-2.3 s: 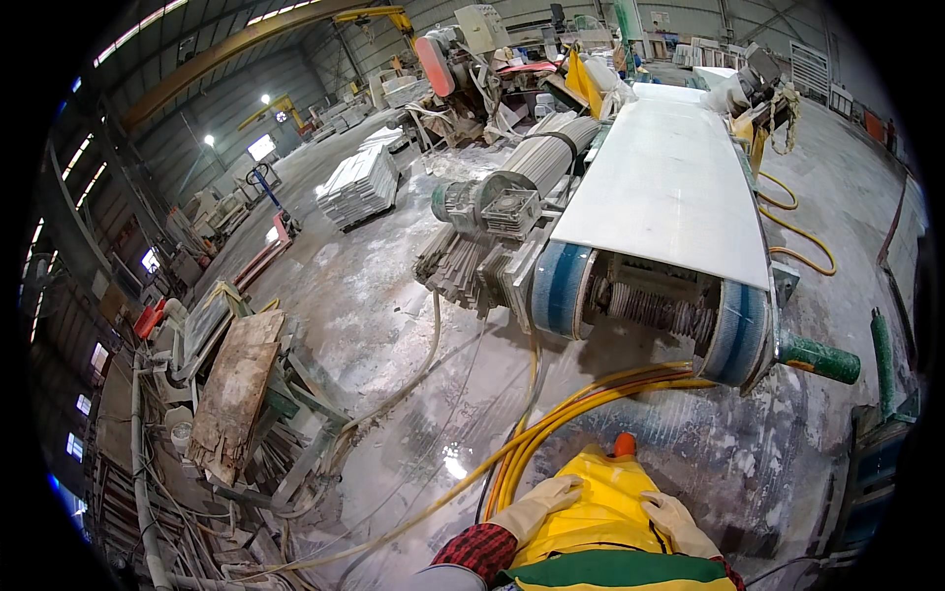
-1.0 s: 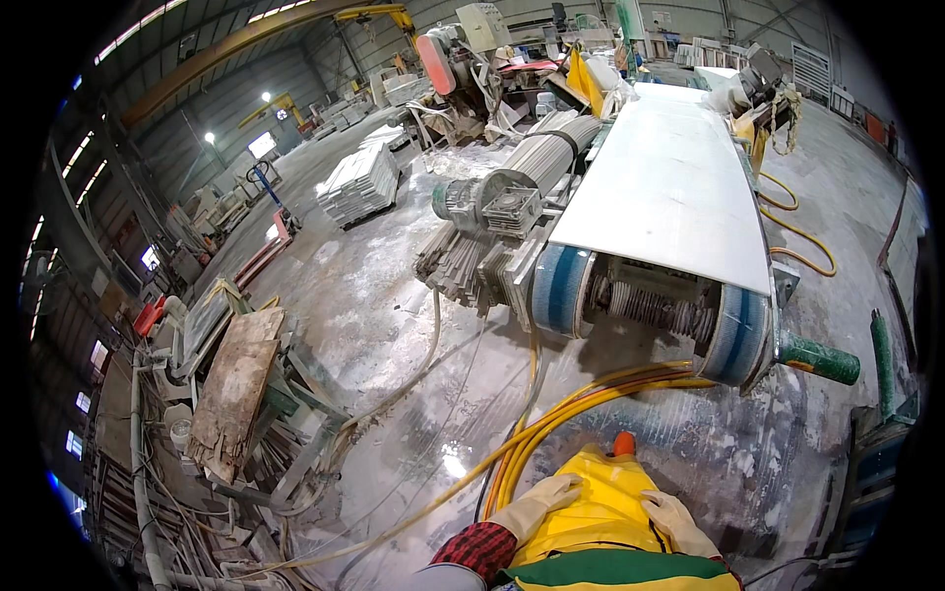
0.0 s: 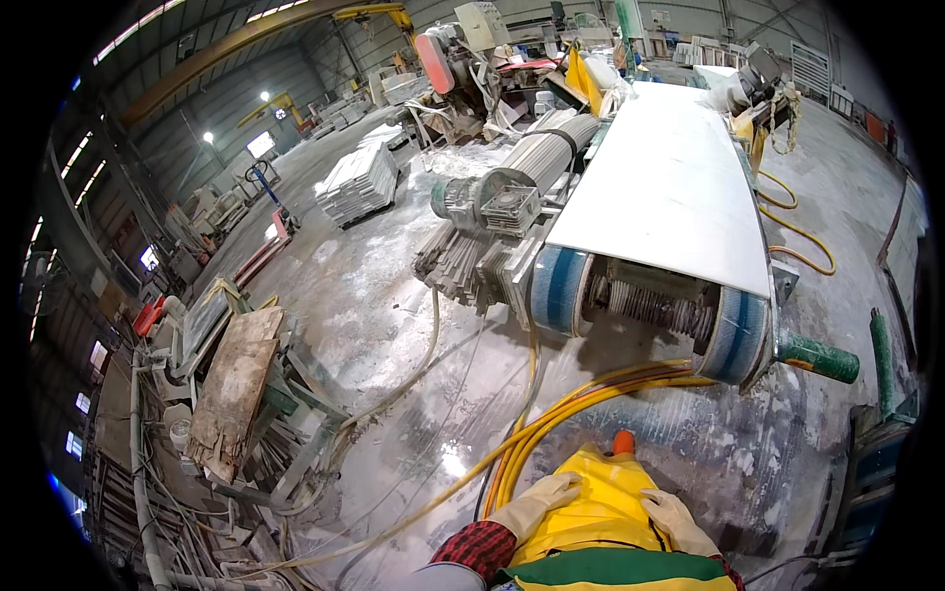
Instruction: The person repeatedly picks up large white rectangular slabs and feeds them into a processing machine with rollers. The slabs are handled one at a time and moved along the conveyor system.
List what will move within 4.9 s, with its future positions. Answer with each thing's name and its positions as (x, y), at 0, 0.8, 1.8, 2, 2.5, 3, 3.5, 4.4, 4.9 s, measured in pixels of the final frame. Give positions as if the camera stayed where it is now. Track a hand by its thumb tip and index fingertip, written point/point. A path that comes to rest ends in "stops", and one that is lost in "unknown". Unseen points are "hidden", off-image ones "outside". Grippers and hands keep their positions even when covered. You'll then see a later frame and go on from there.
white rectangular stone slab: (660, 233) (660, 233) (660, 233) (660, 233) (660, 233) (660, 233) (660, 233) (681, 260) (689, 261)
left hand: (578, 492)/(579, 480) (579, 492)/(580, 479) (581, 491)/(581, 480) (578, 492)/(579, 479) (578, 491)/(577, 481) (581, 477)/(581, 469) (549, 437)/(551, 442) (553, 351)/(548, 358) (629, 228)/(629, 209)
right hand: (644, 504)/(642, 494) (644, 503)/(643, 494) (644, 503)/(643, 494) (644, 503)/(642, 496) (643, 504)/(642, 494) (620, 495)/(623, 484) (634, 429)/(632, 430) (648, 314)/(641, 320) (652, 347)/(643, 354)

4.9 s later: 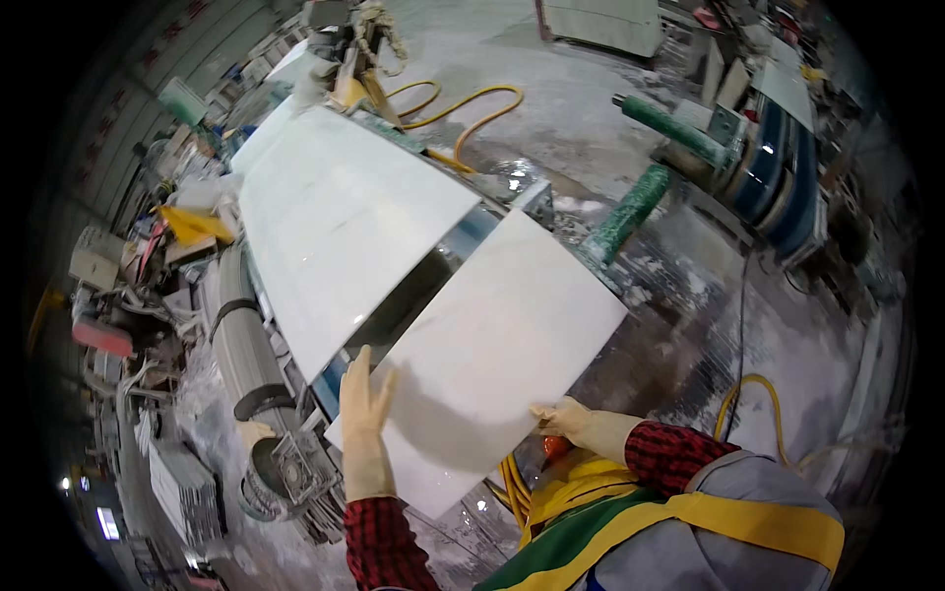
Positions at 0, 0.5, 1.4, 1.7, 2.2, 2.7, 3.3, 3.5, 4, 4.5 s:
white rectangular stone slab: (484, 355) (507, 363) (767, 163) (775, 218) (791, 172) (792, 148) (794, 140) (793, 141) (793, 127) (794, 125)
left hand: (394, 374)/(368, 351) (402, 409)/(387, 415) (691, 183)/(685, 197) (712, 215)/(701, 222) (735, 174)/(723, 184) (733, 188)/(730, 202) (736, 179)/(737, 196) (734, 177)/(736, 192) (737, 160)/(741, 173) (739, 154)/(744, 168)
right hand: (530, 407)/(526, 410) (533, 420)/(531, 420) (790, 192)/(785, 192) (791, 235)/(789, 242) (809, 223)/(809, 206) (790, 268)/(784, 274) (792, 242)/(777, 244) (789, 238)/(773, 240) (794, 213)/(779, 215) (793, 207)/(780, 210)

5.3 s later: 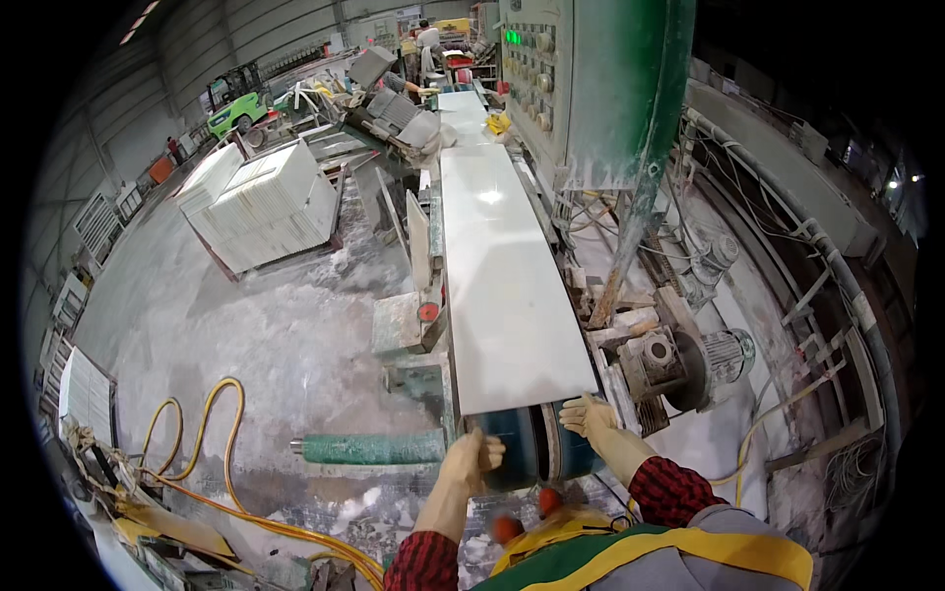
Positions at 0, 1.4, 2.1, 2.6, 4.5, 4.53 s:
left hand: (477, 431)/(495, 443) outside unknown
right hand: (584, 392)/(564, 408) outside outside outside outside outside

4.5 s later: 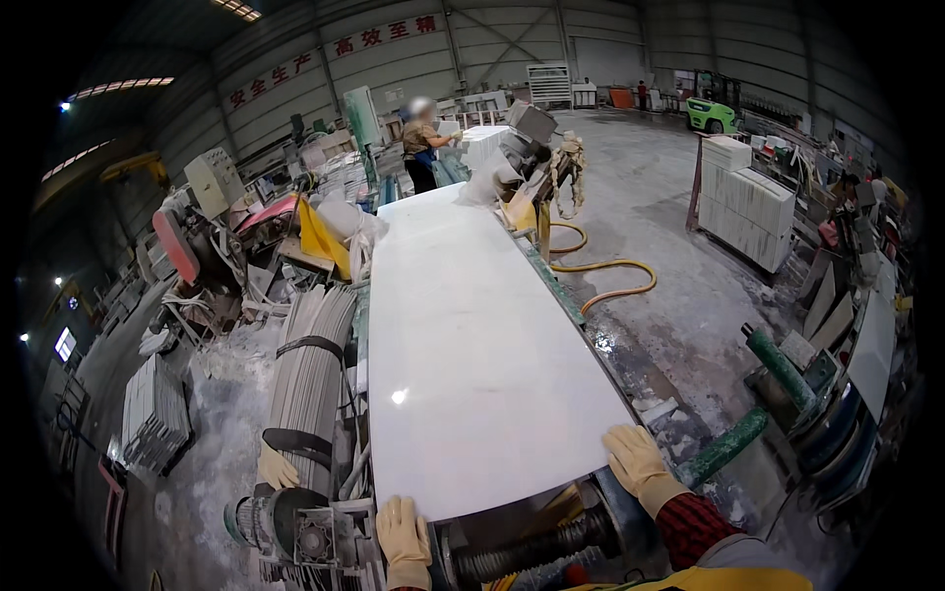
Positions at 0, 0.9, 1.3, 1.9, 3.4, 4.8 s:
left hand: (422, 520)/(408, 503) (421, 524)/(407, 506) (422, 526)/(408, 507) (424, 529)/(409, 510) (425, 536)/(410, 517) (426, 543)/(411, 525)
right hand: (613, 457)/(610, 440) (615, 462)/(611, 444) (616, 463)/(613, 446) (618, 466)/(615, 448) (621, 472)/(619, 454) (625, 478)/(622, 462)

